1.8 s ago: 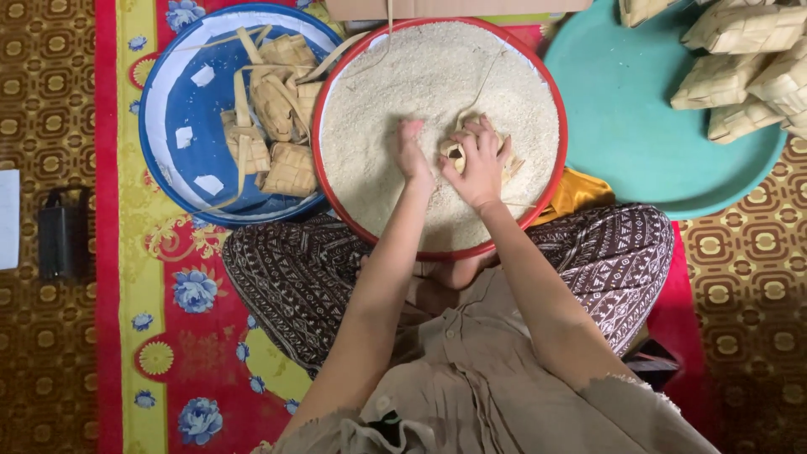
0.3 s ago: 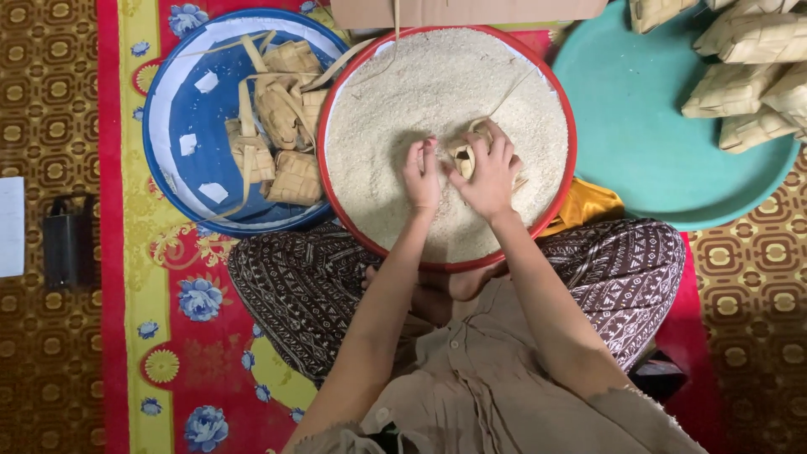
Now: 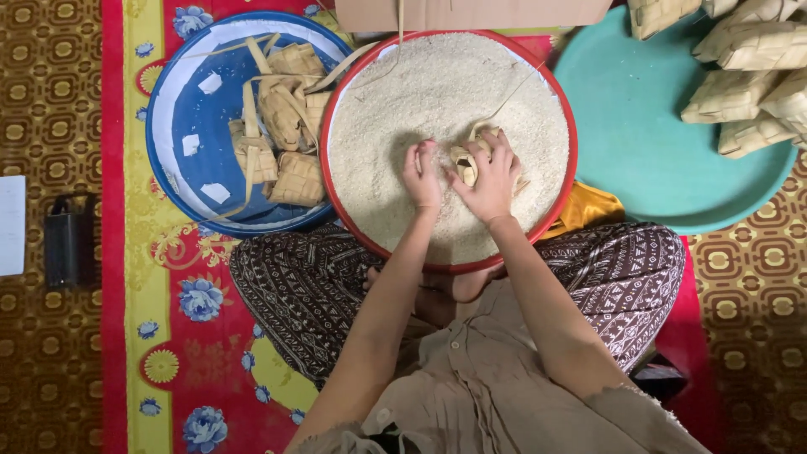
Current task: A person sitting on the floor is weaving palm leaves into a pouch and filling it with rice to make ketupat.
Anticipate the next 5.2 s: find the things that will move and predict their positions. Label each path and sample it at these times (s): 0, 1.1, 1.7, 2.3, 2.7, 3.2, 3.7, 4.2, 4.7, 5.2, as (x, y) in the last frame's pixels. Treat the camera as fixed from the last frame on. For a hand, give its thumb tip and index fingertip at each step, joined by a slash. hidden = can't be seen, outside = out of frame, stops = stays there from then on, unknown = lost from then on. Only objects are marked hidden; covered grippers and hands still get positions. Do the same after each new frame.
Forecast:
left hand: (426, 144)/(433, 143) (424, 135)/(435, 131) (453, 121)/(477, 141) (399, 141)/(412, 140) (469, 125)/(481, 135) (401, 140)/(417, 138) (461, 123)/(467, 130) (391, 133)/(409, 145) (432, 135)/(434, 135) (408, 118)/(430, 130)

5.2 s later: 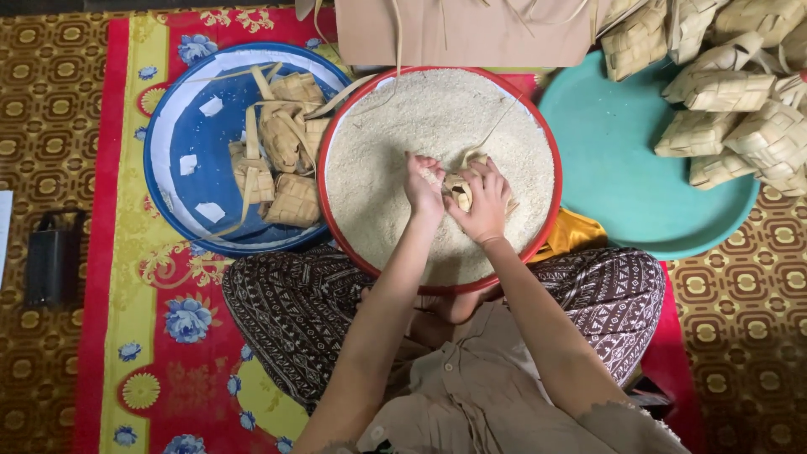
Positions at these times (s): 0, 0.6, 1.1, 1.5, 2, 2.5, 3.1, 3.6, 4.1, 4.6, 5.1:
left hand: (404, 148)/(424, 160) (456, 198)/(452, 175) (461, 193)/(454, 180) (454, 194)/(456, 190) (451, 193)/(456, 188) (453, 198)/(456, 170) (450, 193)/(450, 181) (465, 190)/(467, 182) (471, 197)/(477, 190) (458, 192)/(459, 184) (459, 191)/(460, 182)
right hand: (439, 198)/(457, 172) (445, 203)/(456, 174) (447, 200)/(452, 172) (441, 206)/(452, 182) (442, 204)/(455, 180) (442, 207)/(452, 174) (439, 189)/(452, 174) (446, 184)/(470, 168) (460, 190)/(477, 174) (451, 188)/(456, 178) (449, 189)/(456, 176)

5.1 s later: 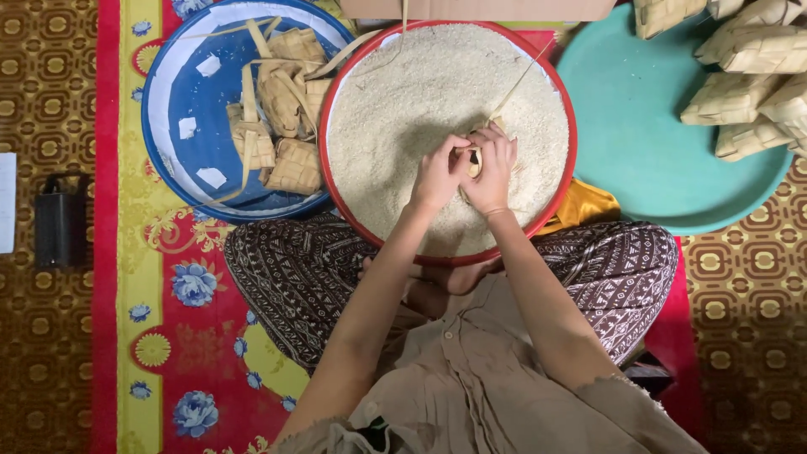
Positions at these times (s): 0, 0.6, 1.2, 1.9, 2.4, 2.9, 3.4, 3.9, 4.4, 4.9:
left hand: (467, 155)/(469, 146) (444, 147)/(444, 138) (426, 137)/(437, 131) (441, 101)/(477, 114) (400, 127)/(415, 130) (433, 99)/(463, 113) (395, 131)/(410, 132) (428, 111)/(454, 114) (403, 109)/(428, 119) (433, 125)/(443, 118)
right hand: (457, 153)/(465, 139) (446, 163)/(466, 140) stops

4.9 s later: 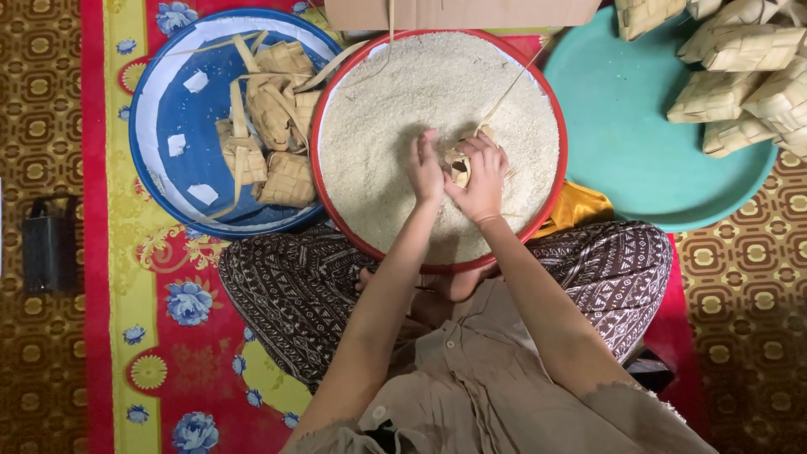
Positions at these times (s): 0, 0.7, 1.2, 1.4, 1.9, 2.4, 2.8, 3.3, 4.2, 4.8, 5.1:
woven palm-leaf ketupat pouch: (474, 161) (478, 162) (478, 164) (475, 161) (477, 163) (478, 162) (469, 151) (431, 139) (455, 146) (444, 130) (421, 138)
left hand: (427, 135)/(436, 128) (453, 109)/(482, 122) (391, 134)/(406, 139) (408, 106)/(436, 122) (433, 131)/(442, 129) (437, 111)/(464, 126) (428, 132)/(440, 124) (418, 124)/(417, 107) (554, 168)/(564, 137) (468, 134)/(456, 120) (433, 120)/(416, 109)
right hand: (437, 172)/(457, 146) (441, 171)/(461, 150) (437, 173)/(459, 147) (439, 173)/(460, 147) (439, 174)/(459, 146) (440, 171)/(459, 148) (437, 153)/(454, 132) (410, 135)/(424, 116) (555, 119)/(535, 112) (467, 169)/(469, 161) (430, 200)/(436, 200)

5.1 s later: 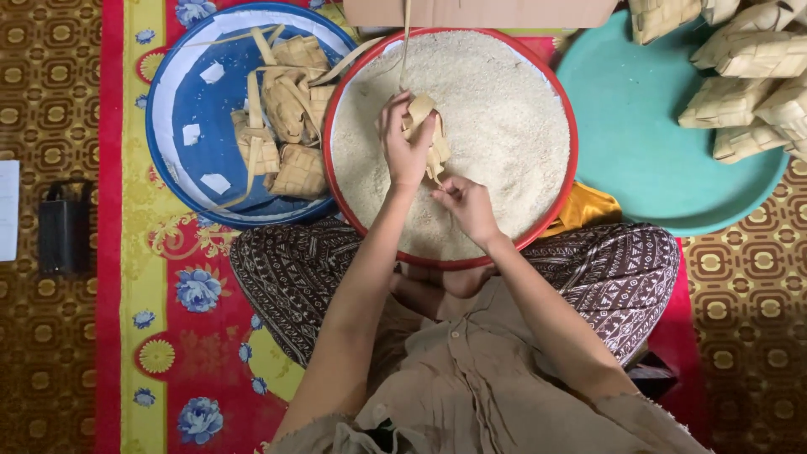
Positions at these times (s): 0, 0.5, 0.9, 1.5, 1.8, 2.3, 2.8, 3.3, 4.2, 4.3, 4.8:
woven palm-leaf ketupat pouch: (424, 132) (407, 130) (407, 132) (420, 143) (418, 142) (422, 139) (426, 143) (432, 153) (433, 144) stops
left hand: (437, 115)/(420, 103) (401, 109)/(388, 110) (400, 110)/(390, 110) (421, 123)/(407, 121) (414, 122)/(401, 118) (411, 130)/(402, 116) (404, 122)/(414, 119) (414, 138)/(426, 131) (427, 125)/(422, 122) (424, 126)/(424, 124) (452, 138)/(432, 141)
right hand: (431, 196)/(438, 196) (452, 181)/(447, 182) (455, 190)/(453, 191) (477, 174)/(469, 170) (438, 185)/(454, 166) (463, 156)/(462, 162) (430, 178)/(448, 129) (415, 177)/(441, 135) (426, 168)/(460, 123) (426, 169)/(459, 123) (420, 167)/(452, 123)

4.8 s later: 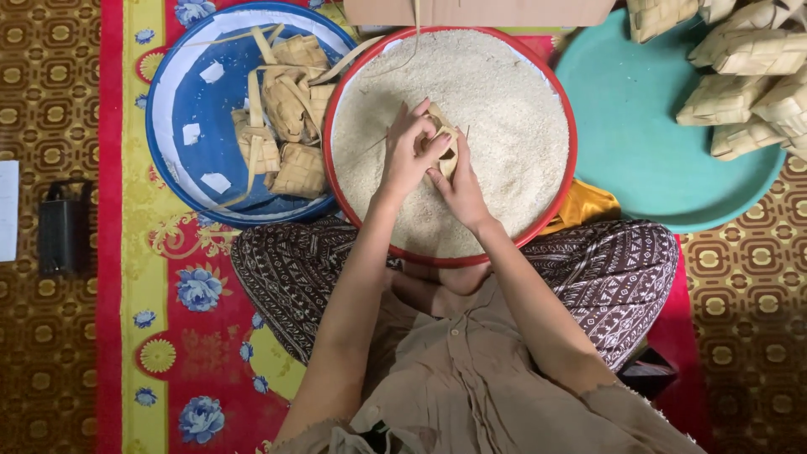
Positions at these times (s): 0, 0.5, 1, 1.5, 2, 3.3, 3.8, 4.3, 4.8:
woven palm-leaf ketupat pouch: (436, 144) (432, 154) (426, 168) (417, 167) (422, 149) (427, 143) (435, 148) (433, 146) (445, 149)
left hand: (455, 137)/(435, 140) (430, 120)/(417, 140) (421, 152)/(438, 162) (452, 173)/(438, 160) (459, 152)/(442, 141) (462, 151)/(453, 131) (465, 157)/(460, 130) (464, 155)/(456, 132) (462, 165)/(468, 144)
right hand: (423, 166)/(455, 122) (427, 176)/(441, 129) (420, 199)/(445, 144) (425, 190)/(444, 152) (437, 176)/(451, 138) (472, 178)/(474, 171) (460, 163)/(466, 155) (476, 166)/(477, 145) (470, 166)/(471, 154)

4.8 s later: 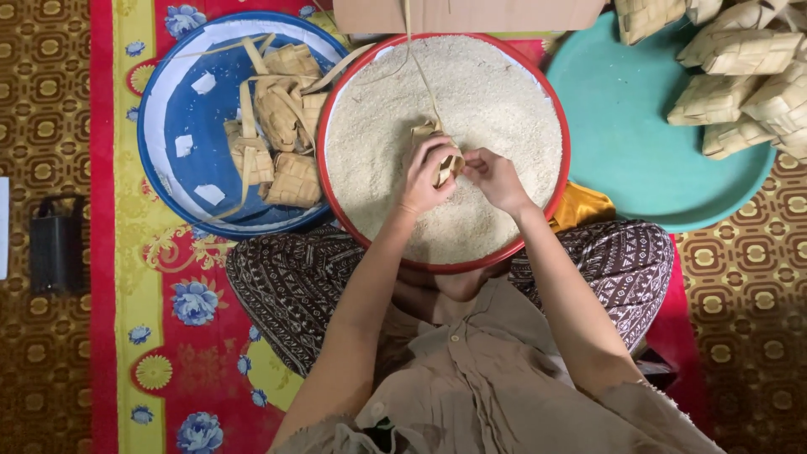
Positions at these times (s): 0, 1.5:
right hand: (461, 171)/(461, 160) (442, 120)/(437, 118)

